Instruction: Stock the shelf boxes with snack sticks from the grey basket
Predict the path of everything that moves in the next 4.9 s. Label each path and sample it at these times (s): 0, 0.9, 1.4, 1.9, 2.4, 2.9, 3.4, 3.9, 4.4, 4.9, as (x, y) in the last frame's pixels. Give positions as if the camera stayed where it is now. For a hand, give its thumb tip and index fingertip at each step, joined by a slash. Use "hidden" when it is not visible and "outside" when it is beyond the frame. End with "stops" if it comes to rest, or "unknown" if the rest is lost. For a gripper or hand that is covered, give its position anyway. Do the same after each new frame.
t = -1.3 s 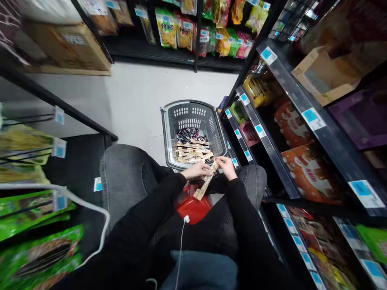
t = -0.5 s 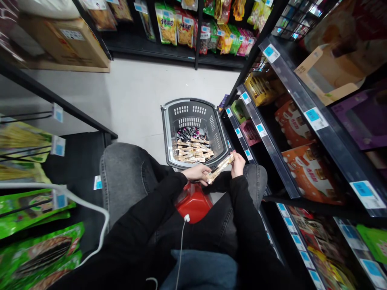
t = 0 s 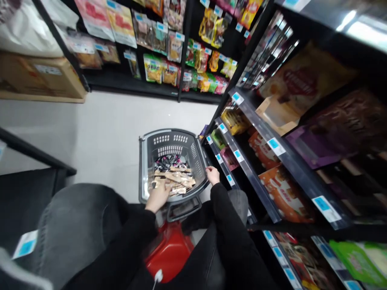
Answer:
beige wrapped snack stick: hidden hidden hidden hidden hidden (235, 184) (250, 188) (230, 201) (244, 217) (227, 206)
left hand: (171, 185)/(171, 183) (165, 201)/(171, 203) unknown
right hand: (207, 166)/(206, 167) (277, 124)/(274, 128) unknown

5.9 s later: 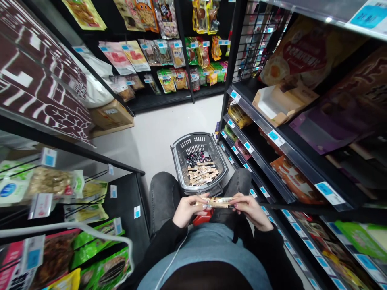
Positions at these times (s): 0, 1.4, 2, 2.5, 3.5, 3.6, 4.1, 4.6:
beige wrapped snack stick: (216, 202) (198, 188) (212, 193) (216, 193) (209, 193) (207, 192) (199, 188) (200, 186)
left hand: (209, 206)/(206, 204) (192, 190)/(183, 183) (208, 197)/(209, 199) (215, 205)/(210, 202) (205, 212)/(205, 211) (200, 210)/(202, 205) (189, 192)/(192, 189) (205, 197)/(206, 197)
right hand: (234, 206)/(230, 203) (212, 189)/(220, 192) (215, 189)/(219, 178) (220, 190)/(221, 179) (220, 176)/(218, 177) (219, 175)/(217, 175) (210, 188)/(212, 184) (202, 197)/(201, 201)

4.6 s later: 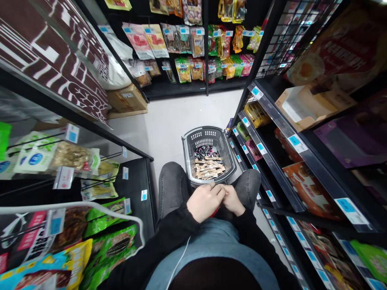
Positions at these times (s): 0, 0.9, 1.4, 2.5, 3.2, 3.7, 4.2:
tan cardboard display box: (311, 106) (311, 106) (311, 106) (316, 100) outside outside outside
left hand: (221, 194)/(221, 194) (197, 177)/(197, 176) (181, 187)/(166, 179) (180, 187)/(167, 180) unknown
right hand: (215, 193)/(213, 197) (234, 176)/(235, 177) (253, 163)/(252, 160) (301, 115)/(300, 118) (373, 135)/(367, 137) (370, 144)/(373, 147) (335, 137)/(343, 131)

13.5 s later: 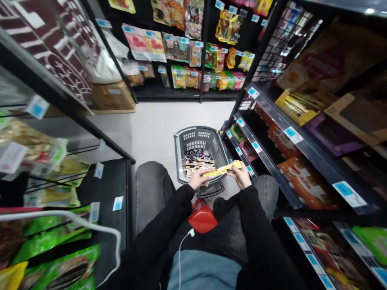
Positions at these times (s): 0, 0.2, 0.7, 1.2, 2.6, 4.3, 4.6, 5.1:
yellow wrapped snack stick: (222, 170) (221, 174) (217, 174) (218, 174) (215, 174) (208, 173) stops
left hand: (212, 178)/(213, 170) (211, 175)/(211, 170) (211, 175)/(212, 172) (211, 174)/(213, 174) (215, 176)/(215, 181) (214, 177)/(211, 177) (213, 177)/(212, 175) (212, 174)/(210, 173)
right hand: (233, 167)/(235, 162) (231, 174)/(233, 168) (227, 174)/(228, 173) (228, 173)/(227, 173) (218, 171)/(220, 168) (212, 179)/(211, 180) (217, 176)/(215, 177) (215, 176)/(213, 177)

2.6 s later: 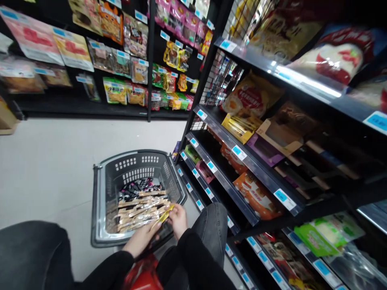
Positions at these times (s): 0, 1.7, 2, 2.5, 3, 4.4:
yellow wrapped snack stick: (163, 217) (150, 219) (151, 217) (150, 216) (149, 214) (136, 227)
left hand: (162, 222)/(164, 227) (159, 224)/(155, 225) (159, 223)/(158, 221) (156, 220)/(154, 219) (155, 218)/(150, 220) (115, 209)/(116, 213)
right hand: (167, 211)/(171, 207) (158, 227)/(157, 229) (165, 220)/(162, 223) (162, 222)/(160, 223) (162, 233)/(157, 228) (155, 231)/(150, 230)

